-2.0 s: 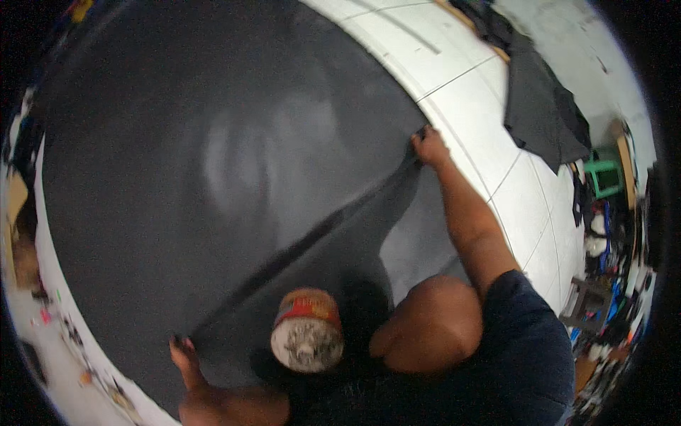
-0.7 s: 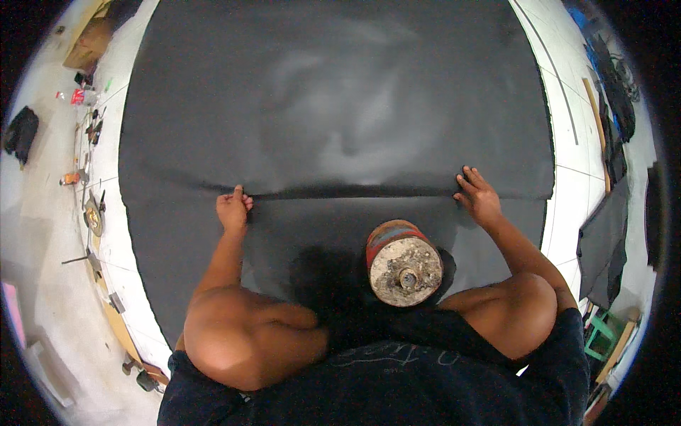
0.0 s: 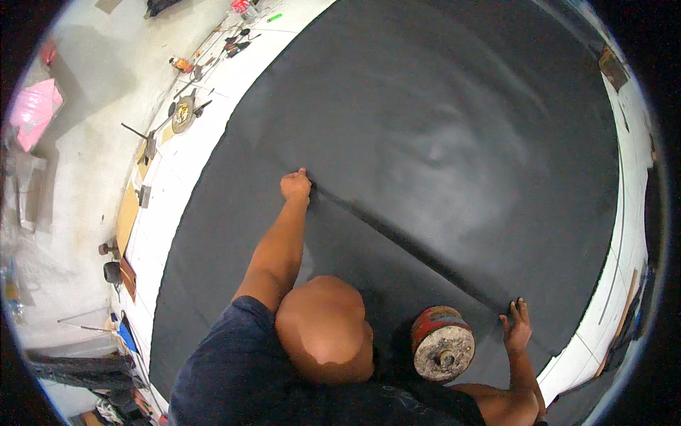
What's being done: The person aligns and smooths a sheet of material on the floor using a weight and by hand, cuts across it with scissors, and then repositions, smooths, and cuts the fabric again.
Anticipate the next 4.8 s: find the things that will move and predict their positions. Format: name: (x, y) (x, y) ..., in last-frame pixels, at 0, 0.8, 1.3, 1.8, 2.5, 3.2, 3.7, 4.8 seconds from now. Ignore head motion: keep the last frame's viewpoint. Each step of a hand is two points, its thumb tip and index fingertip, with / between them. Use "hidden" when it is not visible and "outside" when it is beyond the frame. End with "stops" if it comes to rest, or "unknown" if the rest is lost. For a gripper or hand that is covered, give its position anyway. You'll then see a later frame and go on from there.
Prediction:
large black leather-like sheet: (436, 133) (433, 127) (535, 184) (550, 193) (529, 206) (472, 97) stops
red can weight with knob: (443, 344) (443, 344) (443, 344) (443, 344) (443, 344) (450, 341) (510, 281) (500, 261)
left hand: (304, 168)/(304, 176) (294, 169)/(293, 177) (381, 233)/(396, 215) (375, 224)/(385, 203) (386, 227)/(394, 208) (390, 232)/(398, 214) (388, 234)/(398, 217) (475, 381)/(443, 333)
right hand: (504, 319)/(514, 305) (499, 318)/(509, 303) (499, 314)/(510, 302) (550, 334)/(558, 341) (557, 331)/(569, 335) (450, 365)/(461, 351) (513, 296)/(525, 289) outside

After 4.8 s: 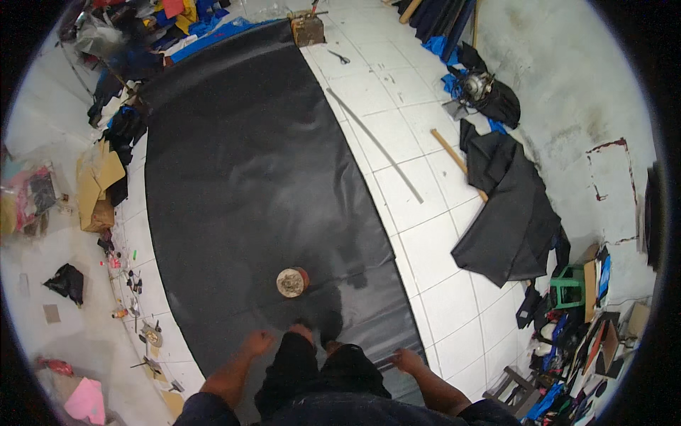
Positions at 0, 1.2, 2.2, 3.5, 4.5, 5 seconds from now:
large black leather-like sheet: (255, 176) (255, 176) (255, 176) (291, 139) (296, 110) (293, 134)
left hand: (271, 338)/(265, 333) (396, 170)/(389, 178) (385, 58)/(380, 65) (331, 104)/(324, 111) (329, 111)/(323, 117) (341, 121)/(339, 130)
right hand: (389, 360)/(395, 355) (519, 161)/(521, 161) (385, 28)/(379, 31) unknown

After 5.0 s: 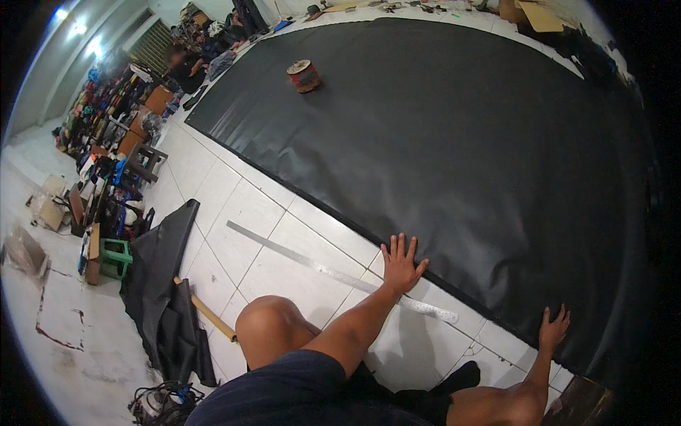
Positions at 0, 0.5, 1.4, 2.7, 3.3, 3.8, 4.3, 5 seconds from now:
large black leather-like sheet: (458, 154) (456, 144) (455, 149) (462, 147) (514, 151) (523, 165) (493, 209) (462, 183)
left hand: (424, 262)/(411, 238) (428, 255)/(412, 232) (447, 271)/(436, 243) (529, 226)/(523, 198) unknown
right hand: (547, 312)/(565, 306) (521, 293)/(538, 278) (545, 206)/(558, 198) (564, 175)/(576, 171) (545, 199)/(558, 190) unknown

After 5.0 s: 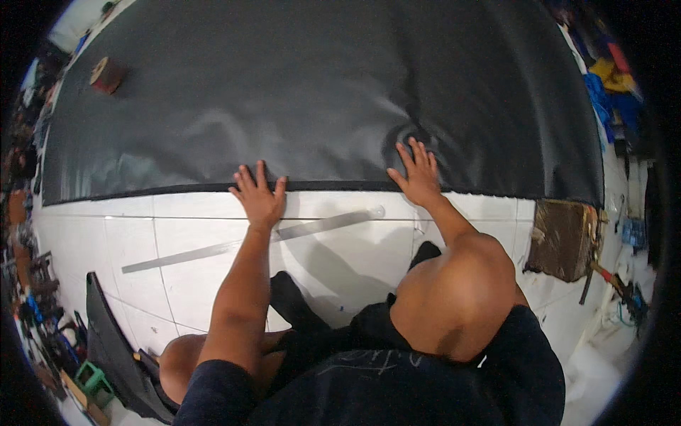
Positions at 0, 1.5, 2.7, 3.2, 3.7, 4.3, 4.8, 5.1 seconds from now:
large black leather-like sheet: (319, 80) (280, 64) (269, 36) (274, 40) (274, 40) (274, 40) (358, 41) (367, 49)
left hand: (283, 180)/(260, 163) (240, 167)/(244, 165) (332, 166)/(307, 145) (338, 172)/(314, 149) (337, 173)/(313, 150) (334, 174)/(310, 152) (328, 180)/(304, 156) (325, 187)/(299, 161)
right hand: (392, 171)/(402, 145) (415, 174)/(422, 148) (414, 177)/(422, 152) (379, 194)/(383, 162) (389, 197)/(397, 160) (390, 194)/(399, 158) (410, 102)/(416, 86) (417, 61)/(427, 51)

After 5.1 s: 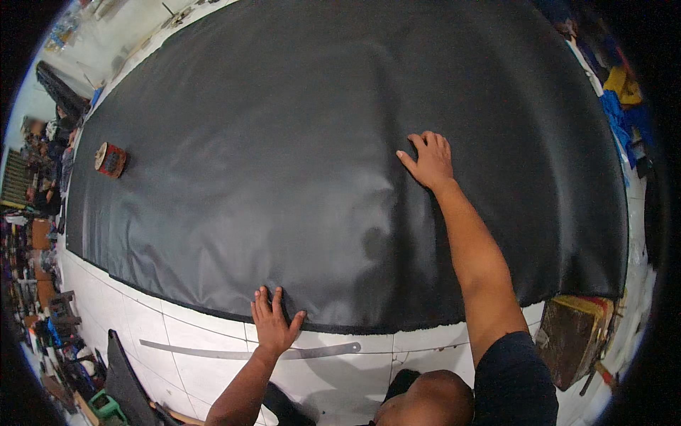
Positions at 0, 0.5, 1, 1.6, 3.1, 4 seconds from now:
large black leather-like sheet: (335, 154) (348, 91) (355, 49) (331, 30) (385, 58) (345, 251)
left hand: (300, 315)/(274, 290) (309, 220)/(289, 217) unknown
right hand: (400, 155)/(412, 137) (402, 163)/(414, 147) (411, 168)/(422, 154) (380, 12)/(393, 6) (426, 186)/(443, 170) (466, 211)/(478, 195)

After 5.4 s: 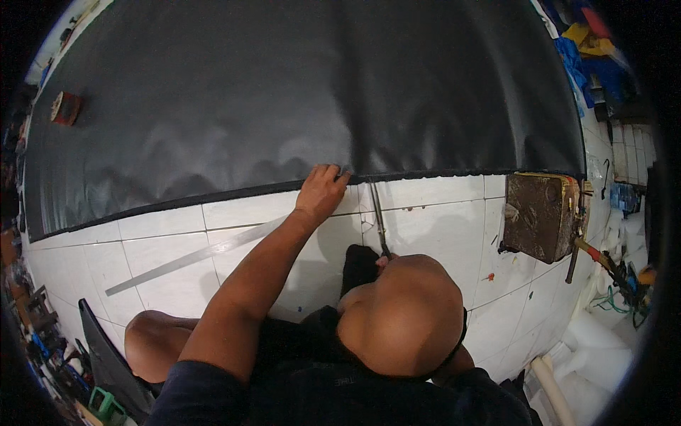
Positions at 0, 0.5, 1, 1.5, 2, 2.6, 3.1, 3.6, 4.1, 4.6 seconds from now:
large black leather-like sheet: (298, 75) (315, 72) (316, 72) (310, 73) (311, 69) (311, 69) (309, 69) (312, 63) stops
black-handled scissors: (380, 224) (368, 218) (358, 216) (357, 213) (355, 196) (355, 196) (368, 210) (362, 200) (356, 183) (352, 158)
left hand: (339, 187)/(347, 172) (340, 188)/(343, 174) (339, 191)/(344, 178) (338, 193)/(345, 178) (334, 204)/(341, 179) (335, 209)/(342, 180) (339, 188)/(338, 179) (333, 179)/(331, 176) (339, 200)/(342, 179) (335, 208)/(339, 183)
right hand: (372, 310)/(378, 266) (367, 251)/(364, 243) (351, 237)/(353, 245) (349, 236)/(353, 246) (347, 217)/(351, 227) (347, 215)/(354, 224) (367, 254)/(372, 262) (362, 225)/(358, 238) (347, 200)/(352, 217) (344, 166)/(348, 187)

